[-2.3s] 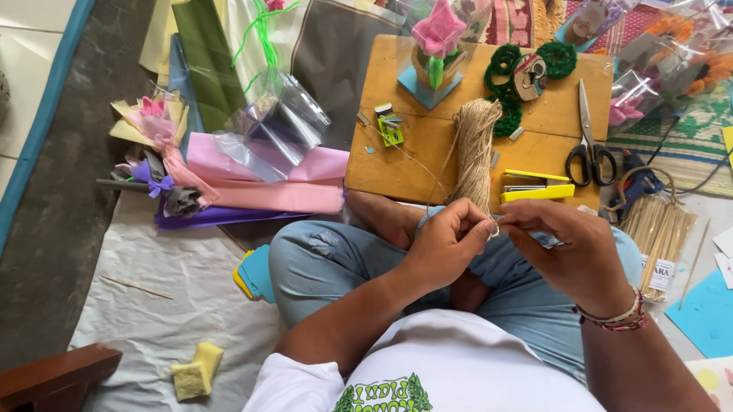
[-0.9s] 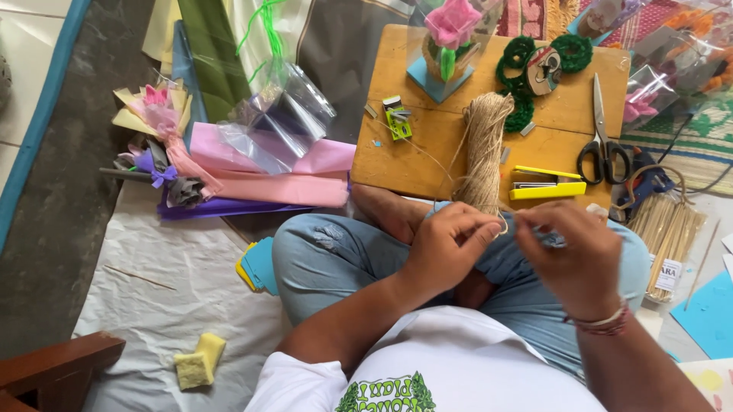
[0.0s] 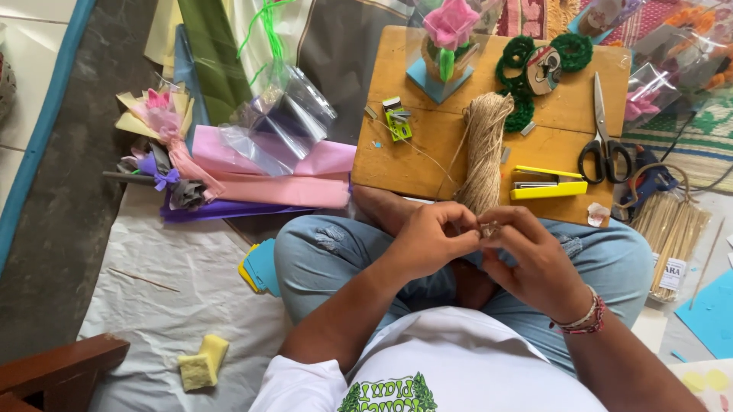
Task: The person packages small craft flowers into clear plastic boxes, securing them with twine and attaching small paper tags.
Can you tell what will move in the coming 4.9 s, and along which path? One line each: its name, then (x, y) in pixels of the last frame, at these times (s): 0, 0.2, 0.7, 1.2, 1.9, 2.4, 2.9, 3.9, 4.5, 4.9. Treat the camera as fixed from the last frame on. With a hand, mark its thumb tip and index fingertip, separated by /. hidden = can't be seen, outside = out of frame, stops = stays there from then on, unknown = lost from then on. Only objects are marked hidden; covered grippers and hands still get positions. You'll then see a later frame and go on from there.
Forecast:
short piece of jute twine: (487, 230) (487, 227) (493, 231) (489, 224) (492, 216) (510, 232) (550, 239) (711, 283) hidden hidden
left hand: (480, 236)/(477, 236) (482, 231)/(485, 230) (487, 224)/(490, 227) (484, 215)/(493, 217) (483, 215)/(484, 220) (498, 237)/(499, 233) (543, 292)/(555, 287) (509, 265)/(524, 256) (479, 232)/(489, 223) (467, 219)/(479, 212)
right hand: (479, 249)/(482, 245) (485, 239)/(483, 236) (491, 234)/(488, 236) (491, 226)/(488, 229) (495, 226)/(494, 225) (491, 248)/(496, 244) (595, 233)/(598, 230) outside (703, 281)/(707, 283) (650, 334)/(669, 348)

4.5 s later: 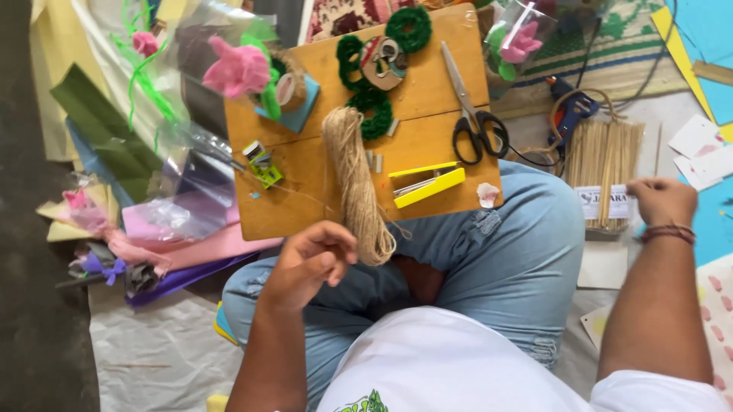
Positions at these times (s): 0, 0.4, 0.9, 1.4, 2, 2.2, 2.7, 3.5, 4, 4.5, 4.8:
pink printed paper tag: hidden hidden hidden hidden (684, 180) (682, 175) (672, 129) (439, 120) (350, 198) (336, 251) (335, 262)
pale pink printed paper tag: (695, 136) (695, 136) (695, 136) (695, 136) (695, 136) (691, 114) (698, 64) (431, 82) (404, 96) stops
red floral paper tag: hidden hidden hidden hidden (685, 153) (693, 147) (695, 99) (410, 133) (367, 129) stops
white paper tag: hidden hidden hidden hidden hidden hidden hidden (456, 145) (413, 143) stops
left hand: (332, 259)/(350, 241) (318, 249)/(339, 232) (309, 248)/(331, 233) (307, 239)/(328, 224) (308, 233)/(328, 222) (304, 235)/(324, 222) (293, 239)/(313, 228) (250, 263)/(270, 250) (329, 233)/(359, 218) (344, 239)/(348, 245) (336, 255)/(335, 249)
right hand: (632, 186)/(637, 187) (603, 253)/(626, 259) (653, 200)/(665, 214) (662, 172)/(707, 156) (665, 158)/(706, 176) (685, 160)/(708, 163) (686, 116)/(685, 111) (456, 115)/(450, 91) (379, 213)/(365, 209) (375, 255)/(340, 252) (361, 254)/(340, 238)

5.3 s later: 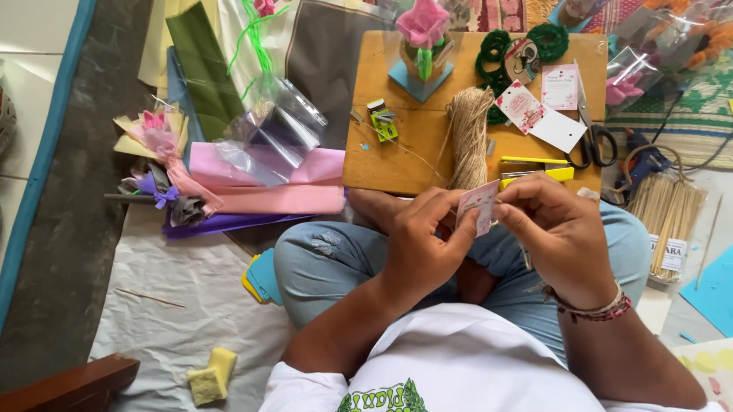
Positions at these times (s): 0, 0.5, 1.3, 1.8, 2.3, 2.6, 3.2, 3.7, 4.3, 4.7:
short piece of jute twine: (523, 252) (494, 213) (505, 214) (494, 219) (477, 206) (479, 195) (481, 207) (482, 183) (480, 182) (490, 213)
pink printed paper tag: (478, 208) (486, 203) (496, 212) (489, 224) (452, 204) (414, 187) (397, 202) (398, 192) (396, 195) (463, 218)
left hand: (474, 215)/(473, 198) (482, 217)/(486, 194) (474, 229)/(498, 205) (483, 223)/(483, 213) (433, 195)/(437, 189) (383, 172)/(390, 167) (365, 161)/(369, 159) (405, 173)/(403, 169) (379, 163)/(380, 157) (459, 206)/(463, 194)
right hand: (499, 216)/(498, 205) (497, 209)/(500, 203) (502, 217)/(508, 207) (493, 232)/(498, 221) (509, 228)/(507, 220) (534, 218)/(532, 211) (555, 219)/(553, 215) (590, 188)/(591, 188) (589, 203)/(576, 196) (504, 229)/(503, 213)

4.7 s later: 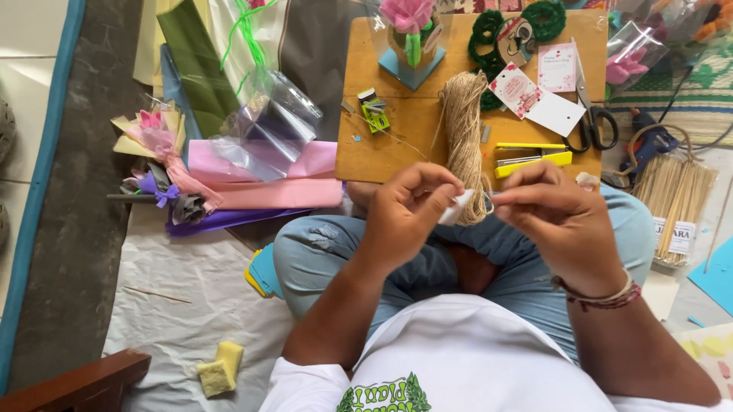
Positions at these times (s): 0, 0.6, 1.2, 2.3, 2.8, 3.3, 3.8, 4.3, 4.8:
short piece of jute twine: (483, 201) (477, 230) (461, 236) (444, 209) (460, 193) (466, 200) (479, 213) stops
pink printed paper tag: (456, 207) (479, 240) (463, 246) hidden hidden hidden hidden hidden hidden
left hand: (451, 196)/(455, 183) (472, 214)/(476, 206) (450, 195)/(461, 205) (437, 187)/(440, 175) (470, 215)/(457, 183) (472, 214)/(459, 187) (477, 203)/(483, 199) (473, 207)/(481, 207) (477, 207)/(483, 211)
right hand: (499, 217)/(497, 201) (486, 216)/(497, 186) (470, 223)/(456, 180) (479, 226)/(472, 199) (476, 217)/(471, 196) (482, 214)/(474, 206) (477, 201)/(468, 195) (481, 204)/(477, 198) (479, 205)/(470, 198)

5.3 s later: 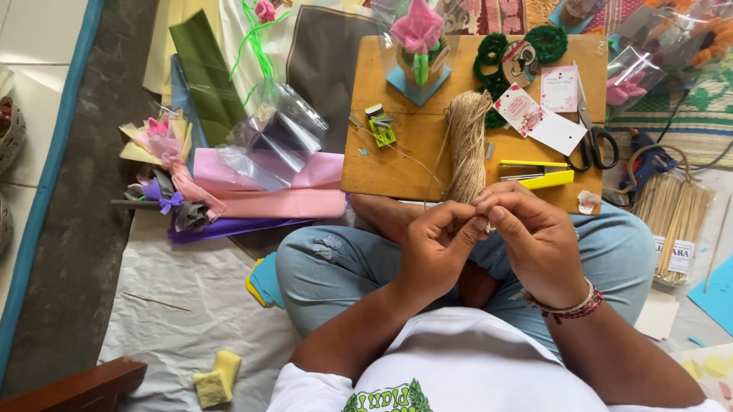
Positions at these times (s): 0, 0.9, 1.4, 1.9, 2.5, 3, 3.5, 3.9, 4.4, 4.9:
short piece of jute twine: (488, 225) (476, 219) (476, 212) (484, 196) (521, 136) (494, 130) (498, 143) (496, 145) (486, 149) (480, 153)
pink flower in clear box with blue base: (418, 48) (418, 48) (418, 48) (405, 43) (445, 122) (473, 130) (482, 133) (487, 145) (478, 166) (479, 166)
left hand: (484, 217)/(489, 221) (482, 211)/(480, 213) (477, 204)/(471, 202) (387, 20)/(384, 16) (402, 86)/(405, 79) (475, 144)/(478, 118) (493, 156)/(499, 127) (468, 163)/(484, 132) (471, 159)/(483, 144) (472, 159)/(471, 140)
right hand: (496, 206)/(481, 209) (482, 214)/(472, 213) (481, 207)/(478, 210) (487, 205)/(486, 202) (525, 137)/(540, 130) (510, 144)/(515, 135) (510, 152)/(512, 149) (513, 151)/(513, 145) (495, 162)/(501, 153) (491, 162)/(494, 150)

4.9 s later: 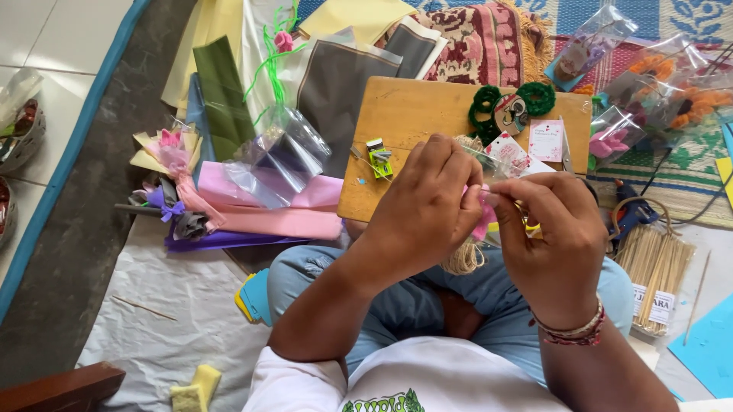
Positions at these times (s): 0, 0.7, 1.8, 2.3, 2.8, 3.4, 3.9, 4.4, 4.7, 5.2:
short piece of jute twine: (486, 189) (446, 156) (383, 183) (394, 185) (416, 215) (385, 232) (400, 241) (411, 242) (419, 246) (424, 249)
pink flower in clear box with blue base: (483, 200) (483, 192) (414, 161) (391, 217) (396, 236) (382, 294) (390, 278) (399, 270) (407, 277) (402, 287)
pink printed paper tag: hidden (538, 177) hidden hidden (363, 174) (380, 253) (378, 249) (389, 231) (397, 247) (413, 277)
left hand: (478, 193)/(478, 177) (411, 149)/(416, 156) (354, 204)/(358, 195) (367, 190)/(374, 194) (389, 226)/(396, 219) (367, 235)/(363, 187) (401, 241)/(405, 237) (405, 246)/(407, 239) (411, 255)/(417, 252) (416, 257)/(418, 255)
right hand: (495, 197)/(498, 187) (509, 227)/(539, 154) (444, 185)/(426, 104) (443, 172)/(416, 143) (421, 213)/(418, 212) (393, 239)/(396, 240) (393, 247)/(401, 255) (422, 252)/(420, 221) (431, 251)/(428, 243) (439, 259)/(431, 249)

